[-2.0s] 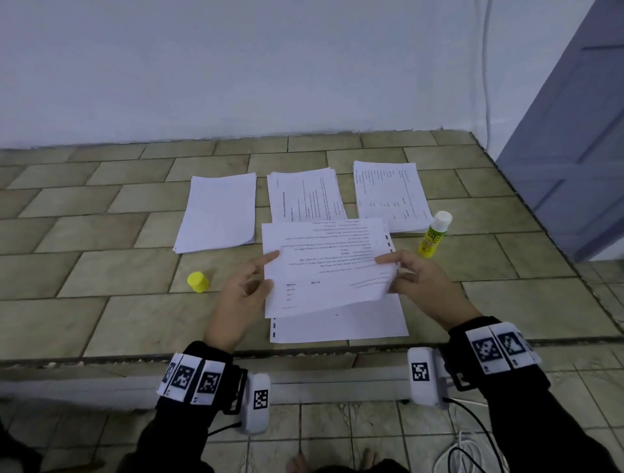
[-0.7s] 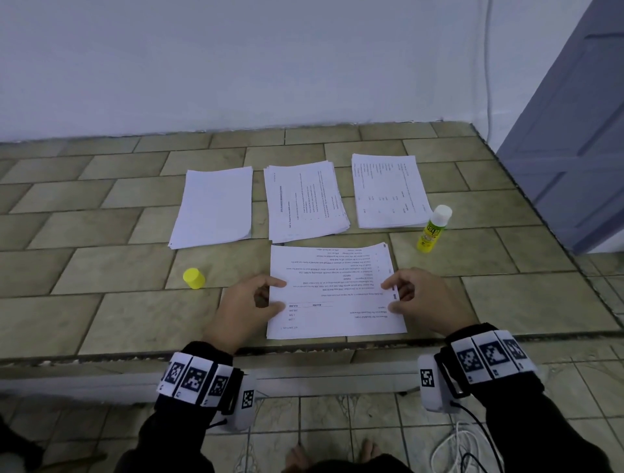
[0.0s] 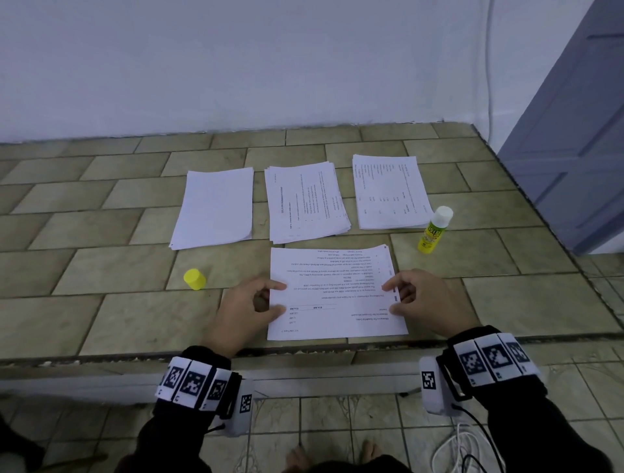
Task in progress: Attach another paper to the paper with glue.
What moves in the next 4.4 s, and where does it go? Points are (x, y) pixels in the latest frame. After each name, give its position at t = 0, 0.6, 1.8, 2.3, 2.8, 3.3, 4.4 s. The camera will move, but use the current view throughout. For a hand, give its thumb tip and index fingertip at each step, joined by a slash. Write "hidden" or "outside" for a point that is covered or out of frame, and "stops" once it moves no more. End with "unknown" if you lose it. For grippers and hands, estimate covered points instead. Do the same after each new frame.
printed text sheet: (335, 292) (336, 293) (336, 295) (336, 295) (336, 295) (337, 296) (304, 199)
left hand: (283, 307)/(285, 287) (295, 279)/(284, 248) (295, 290)/(284, 268) (296, 288)/(285, 261) (296, 288)/(285, 263) (296, 288)/(283, 258) (297, 285)/(279, 252)
right hand: (390, 309)/(384, 291) (390, 302)/(379, 285) (302, 297)/(312, 291) (343, 282)/(357, 264) (362, 277)/(373, 248) (379, 266)/(371, 253) (346, 209)/(344, 219)

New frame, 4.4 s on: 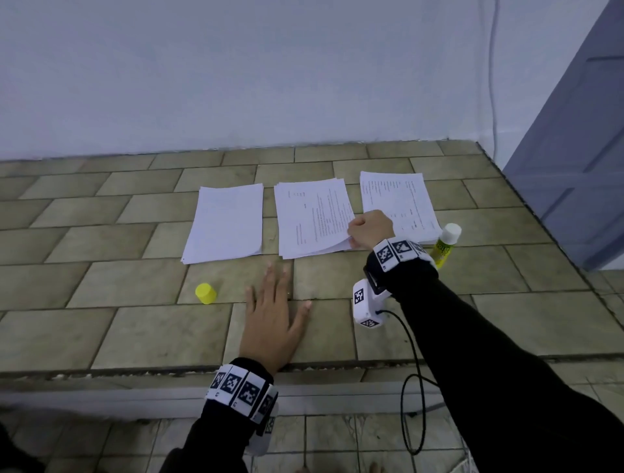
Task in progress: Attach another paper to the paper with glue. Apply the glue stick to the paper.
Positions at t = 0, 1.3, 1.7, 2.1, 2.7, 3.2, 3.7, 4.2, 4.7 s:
yellow glue stick: (445, 246) (445, 246) (440, 244) (438, 243) (438, 244) (433, 246) (416, 253) (349, 250) (290, 254)
blank punched sheet: (225, 222) (225, 222) (225, 222) (228, 221) (228, 217) (339, 245) (351, 314) (336, 318) (336, 318)
left hand: (307, 300)/(288, 267) (247, 220)/(226, 216) (250, 241)/(223, 242) (241, 238)/(222, 238) (237, 218)/(224, 222) (325, 281)/(319, 254) (301, 345)/(322, 302) (307, 306)/(284, 271) (309, 307)/(282, 270)
right hand: (355, 225)/(353, 235) (426, 233)/(467, 213) (434, 245)/(444, 238) (430, 244)/(439, 237) (431, 245)/(441, 236) (428, 252)/(437, 237) (408, 256)/(412, 236) (337, 260)/(349, 237) (285, 265)/(293, 258)

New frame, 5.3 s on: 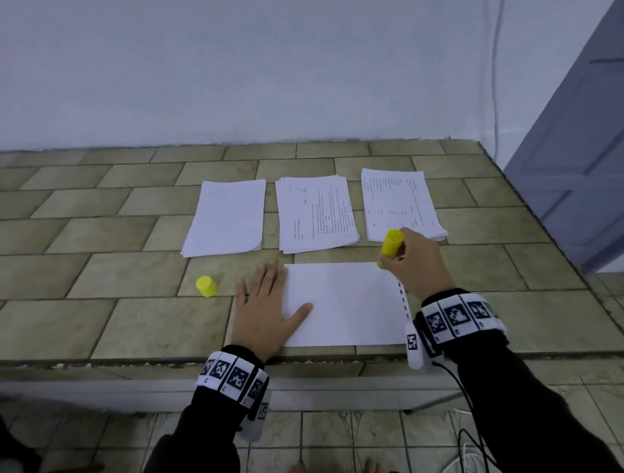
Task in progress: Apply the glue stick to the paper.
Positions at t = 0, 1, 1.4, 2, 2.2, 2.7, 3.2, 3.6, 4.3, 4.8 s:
yellow glue stick: (390, 249) (331, 274) (407, 269) (296, 312) (324, 309) (410, 301) (315, 310) (299, 294) (344, 289) (350, 293)
left hand: (308, 302)/(283, 264) (316, 309)/(283, 264) (291, 293)/(285, 266) (289, 302)/(284, 268) (288, 294)/(286, 267) (287, 295)/(279, 266) (286, 293)/(286, 273) (286, 295)/(282, 270) (313, 306)/(287, 270) (316, 312)/(287, 271)
right hand: (385, 255)/(394, 255) (327, 285)/(333, 279) (399, 275)/(406, 276) (293, 325)/(294, 311) (319, 323)/(323, 313) (404, 318)/(409, 313) (309, 325)/(314, 315) (298, 307)/(298, 298) (339, 306)/(341, 295) (345, 303)/(339, 293)

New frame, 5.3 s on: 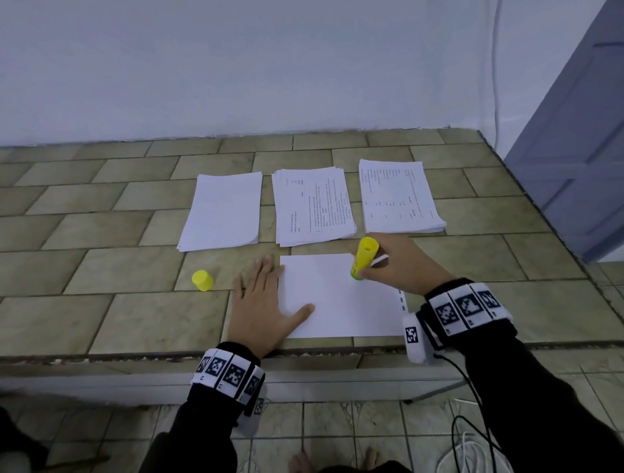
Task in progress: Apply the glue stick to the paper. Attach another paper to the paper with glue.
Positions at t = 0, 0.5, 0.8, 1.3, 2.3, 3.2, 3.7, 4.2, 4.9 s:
yellow glue stick: (364, 257) (393, 293) (389, 272) (391, 235) (442, 234) stops
printed sheet with number columns: (400, 195) (400, 195) (400, 195) (400, 195) (400, 195) (400, 195) (382, 186) (321, 263) (339, 267)
left hand: (310, 304)/(282, 264) (308, 301)/(278, 263) (308, 301)/(279, 263) (308, 301)/(278, 261) (307, 301)/(278, 263) (303, 299)/(280, 262) (296, 291)/(277, 256) (245, 258)/(255, 247) (282, 285)/(286, 257)
right hand: (360, 273)/(364, 270) (385, 309)/(379, 294) (383, 289)/(376, 274) (384, 251)/(383, 226) (434, 242)/(450, 229) (378, 220)/(387, 218) (375, 196)/(390, 185) (360, 278)/(352, 255) (394, 269)/(392, 253)

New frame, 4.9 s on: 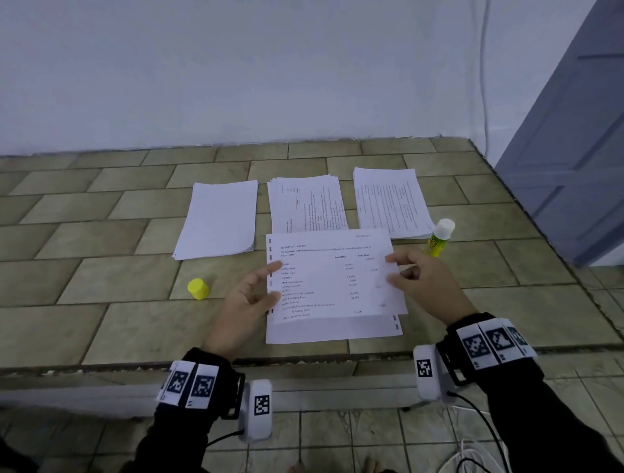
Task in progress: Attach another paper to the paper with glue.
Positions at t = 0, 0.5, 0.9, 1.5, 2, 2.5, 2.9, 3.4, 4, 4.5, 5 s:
printed sheet with number columns: (333, 274) (332, 297) (332, 301) stops
left hand: (277, 293)/(281, 265) (282, 301)/(284, 280) (283, 305)/(284, 285) (281, 309)/(281, 289) (281, 311)/(280, 290) (281, 312)/(281, 291) (280, 312)/(281, 292) (299, 294)/(286, 264) (298, 296)/(280, 279) (297, 296)/(280, 271) (298, 296)/(281, 269)
right hand: (388, 275)/(386, 259) (384, 294)/(382, 278) (387, 302)/(381, 287) (385, 305)/(379, 291) (385, 306)/(380, 291) (386, 304)/(379, 290) (385, 302)/(379, 287) (339, 295)/(350, 275) (373, 286)/(389, 259) (341, 298)/(352, 269) (330, 294)/(344, 274)

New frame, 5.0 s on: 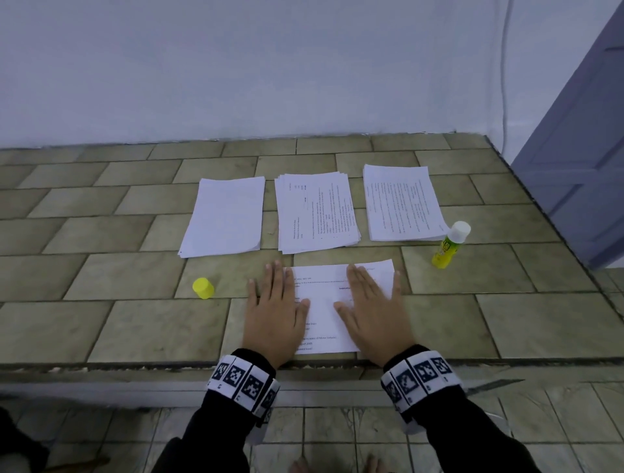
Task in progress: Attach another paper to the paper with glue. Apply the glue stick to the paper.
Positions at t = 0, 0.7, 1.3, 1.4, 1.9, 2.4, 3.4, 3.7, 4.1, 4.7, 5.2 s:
printed sheet with number columns: (336, 307) (336, 307) (342, 308) (342, 307) (327, 190) (313, 211) stops
blank punched sheet: (225, 216) (225, 216) (225, 216) (225, 216) (225, 216) (225, 216) (225, 216) (225, 216) (221, 215) (351, 269) (347, 308)
left hand: (304, 298)/(287, 269) (307, 295)/(288, 269) (319, 301)/(286, 262) (319, 300)/(285, 258) (319, 299)/(283, 256) (317, 298)/(287, 259) (254, 211)/(237, 203) (257, 241)/(227, 233) (235, 216)/(218, 220) (321, 304)/(322, 277) (296, 345)/(319, 302)
right hand: (338, 297)/(352, 275) (375, 284)/(379, 260) (390, 256)/(382, 261) (390, 256)/(382, 260) (378, 198)/(372, 196) (350, 228)/(350, 223) (435, 232)/(473, 209) (433, 244)/(442, 238) (432, 245)/(441, 237) (434, 254)/(440, 239) (436, 261)/(441, 238)

